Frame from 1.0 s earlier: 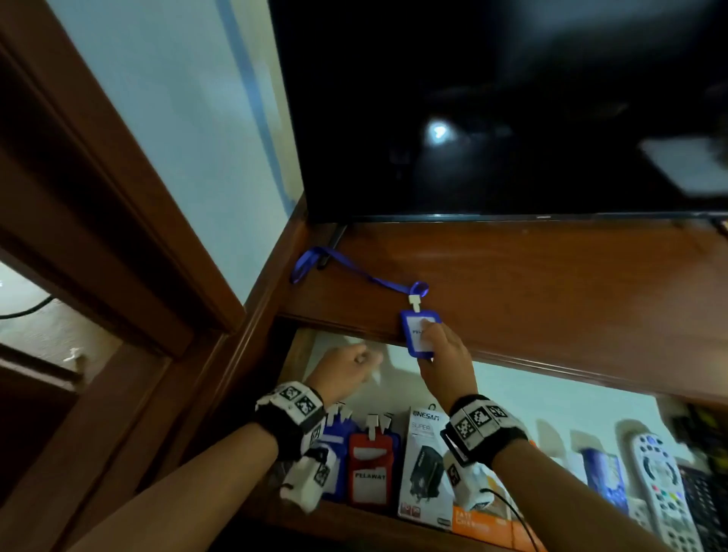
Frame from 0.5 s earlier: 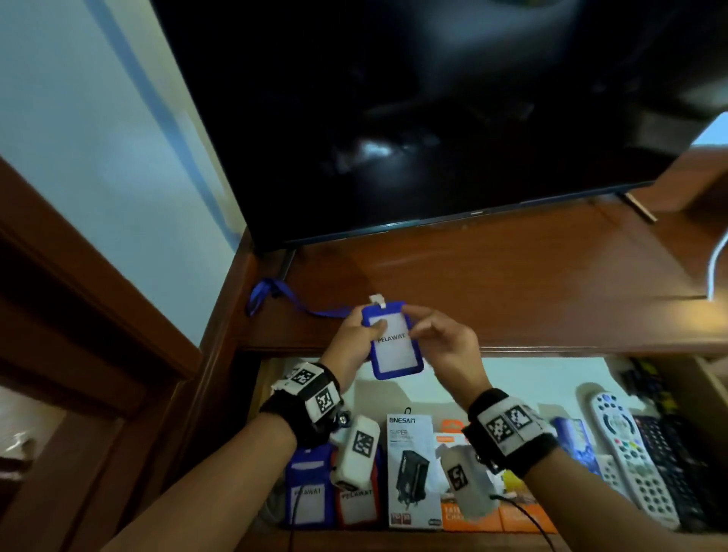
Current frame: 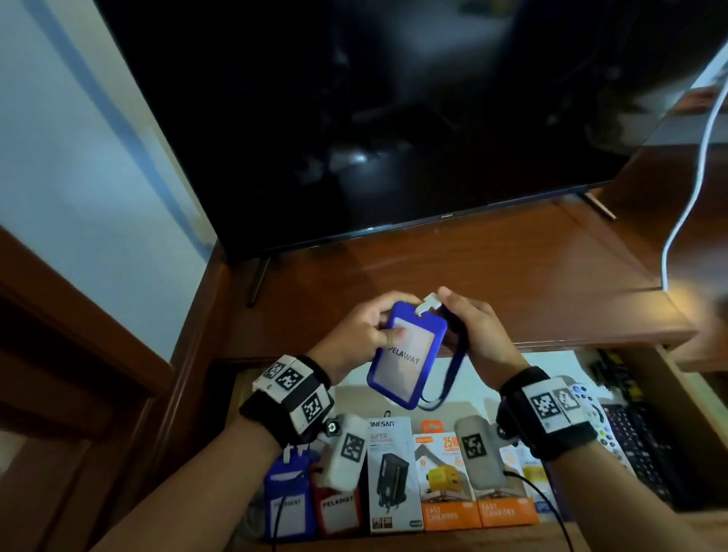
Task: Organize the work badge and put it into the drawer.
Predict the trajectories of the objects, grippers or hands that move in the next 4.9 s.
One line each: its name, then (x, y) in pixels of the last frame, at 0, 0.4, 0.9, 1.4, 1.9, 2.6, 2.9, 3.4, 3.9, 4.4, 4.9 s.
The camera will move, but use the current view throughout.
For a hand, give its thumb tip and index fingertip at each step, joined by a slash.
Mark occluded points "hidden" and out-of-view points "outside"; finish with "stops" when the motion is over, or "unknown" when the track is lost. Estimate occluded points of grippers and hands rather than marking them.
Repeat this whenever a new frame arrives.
blue work badge with lanyard: (406, 354) (408, 318) (417, 349) (418, 376) (403, 350) (397, 331) (422, 411) (394, 320) (362, 388) (368, 392) (360, 412)
left hand: (409, 337)/(421, 305) (401, 301)/(399, 272) (390, 323)/(394, 300) (394, 360)/(392, 356) (372, 343)/(379, 344) (376, 327)/(377, 322) (391, 384)/(391, 382) (361, 329)/(371, 317) (344, 377)/(340, 381) (332, 380)/(347, 373) (326, 407)/(336, 400)
right hand: (437, 289)/(435, 317) (412, 320)/(410, 321) (426, 344)/(420, 352) (420, 369)/(423, 377) (422, 346)/(428, 358) (404, 332)/(406, 350) (419, 344)/(430, 354) (391, 352)/(408, 367) (372, 378)/(382, 400) (355, 391)/(355, 405) (352, 434)/(347, 449)

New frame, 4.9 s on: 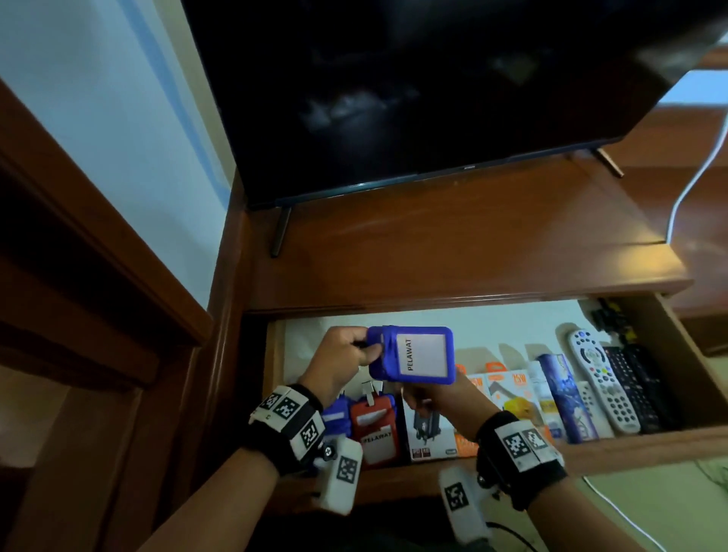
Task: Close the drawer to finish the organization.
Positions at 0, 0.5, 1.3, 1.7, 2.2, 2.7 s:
blue work badge with lanyard: (412, 354) (379, 441) (386, 423) (386, 423) (386, 423) hidden
wide wooden drawer: (478, 385) (478, 385) (485, 386) (480, 379) (468, 332) (462, 324)
left hand: (378, 350)/(390, 343) (383, 411)/(375, 415) (511, 469)/(498, 436) (514, 478)/(501, 445) (487, 367)/(498, 292) (456, 311)/(481, 246)
right hand: (405, 373)/(401, 387) (521, 429)/(526, 439) (554, 480)/(544, 449) (560, 466)/(542, 442) (527, 356)/(521, 298) (505, 310)/(490, 247)

